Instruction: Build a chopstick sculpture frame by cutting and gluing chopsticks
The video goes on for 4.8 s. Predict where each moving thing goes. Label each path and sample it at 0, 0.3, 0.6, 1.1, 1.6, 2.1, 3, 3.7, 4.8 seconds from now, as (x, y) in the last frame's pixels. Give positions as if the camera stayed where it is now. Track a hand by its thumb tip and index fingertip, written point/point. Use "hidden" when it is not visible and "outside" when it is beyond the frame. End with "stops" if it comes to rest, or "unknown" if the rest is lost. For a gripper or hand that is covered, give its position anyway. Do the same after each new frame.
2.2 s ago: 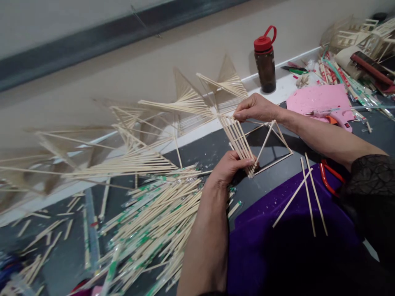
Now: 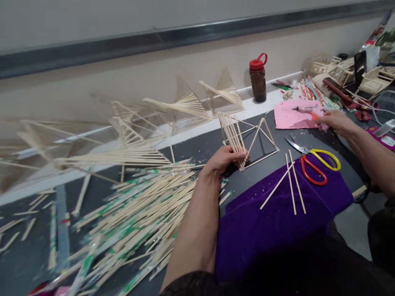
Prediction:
pink hot glue gun: hidden (310, 94) (271, 92) (252, 98) (251, 98) (251, 98) (251, 98) (251, 98) (303, 116)

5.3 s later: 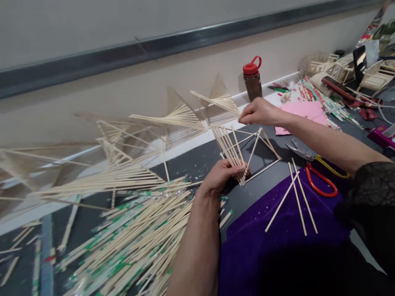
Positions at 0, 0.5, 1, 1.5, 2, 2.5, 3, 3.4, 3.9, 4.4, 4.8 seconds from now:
right hand: (244, 122)/(242, 124) (231, 126)/(230, 128) (229, 127)/(229, 128) (227, 129)/(227, 128) (224, 128)/(227, 132) (225, 128)/(227, 131) (224, 128)/(227, 132) (227, 129)/(229, 132) (226, 128)/(228, 133) (225, 129)/(222, 130) (227, 128)/(218, 127)

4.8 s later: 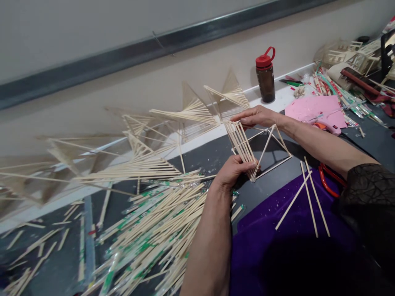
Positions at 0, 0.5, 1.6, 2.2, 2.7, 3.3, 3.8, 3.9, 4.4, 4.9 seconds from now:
left hand: (259, 165)/(257, 165) (258, 165)/(257, 164) (259, 165)/(258, 163) (260, 167)/(259, 163) (261, 168)/(260, 163) (261, 168)/(260, 162) (261, 167)/(260, 162) (261, 167)/(260, 161) (261, 155)/(260, 152) (257, 149)/(255, 144)
right hand: (239, 123)/(230, 122) (240, 124)/(232, 123) (240, 124)/(234, 125) (285, 159)/(280, 154) (274, 178)/(277, 185) (265, 171)/(266, 140) (285, 253)/(286, 251) (295, 283)/(294, 275) (273, 215)/(272, 213) (279, 199)/(280, 200)

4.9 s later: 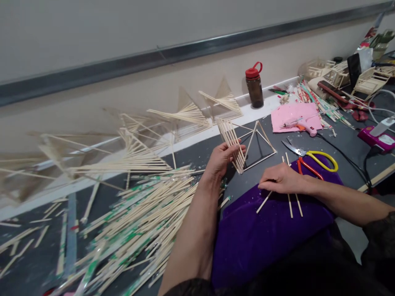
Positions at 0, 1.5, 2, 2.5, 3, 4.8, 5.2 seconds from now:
chopstick sculpture frame: (244, 146) (238, 147) (239, 146) (239, 146) (243, 146) (233, 148) (233, 148)
left hand: (242, 145)/(241, 142) (244, 142)/(243, 142) (245, 142)/(244, 144) (239, 140)/(240, 142) (245, 148)/(243, 144) (290, 212)/(286, 205) (281, 206)/(269, 208)

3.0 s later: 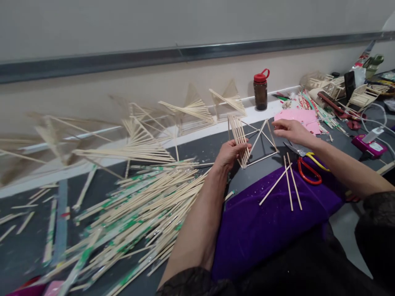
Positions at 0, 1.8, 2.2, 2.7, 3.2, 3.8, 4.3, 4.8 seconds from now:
bare wooden chopstick: (276, 184) hidden (274, 187) (278, 185) (280, 184) (282, 185) (284, 186) (285, 187)
left hand: (250, 145)/(248, 142) (295, 198)/(290, 195) (283, 198)/(270, 202) (292, 201)/(282, 200) (290, 197)/(282, 198) (289, 196)/(283, 196) (286, 195)/(282, 195) (285, 193)/(279, 195)

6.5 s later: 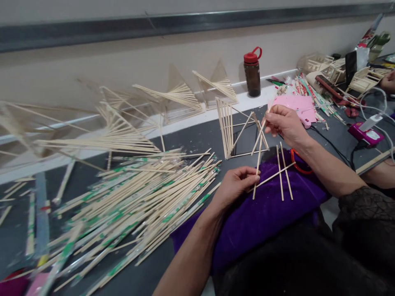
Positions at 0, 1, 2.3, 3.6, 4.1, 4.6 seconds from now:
bare wooden chopstick: (260, 133) (260, 143) (252, 134) (194, 178) (187, 159) (220, 145)
bare wooden chopstick: hidden hidden hidden hidden (174, 128) (226, 145)
left hand: (263, 178)/(260, 176) (258, 167)/(254, 168) (248, 171)/(248, 177) (191, 181)/(210, 174) (196, 162)/(206, 158) (234, 157)/(236, 160)
right hand: (263, 113)/(269, 119) (265, 112)/(265, 117) (252, 98)/(255, 100) (170, 172)/(177, 170) (199, 155)/(206, 156) (239, 164)/(241, 167)

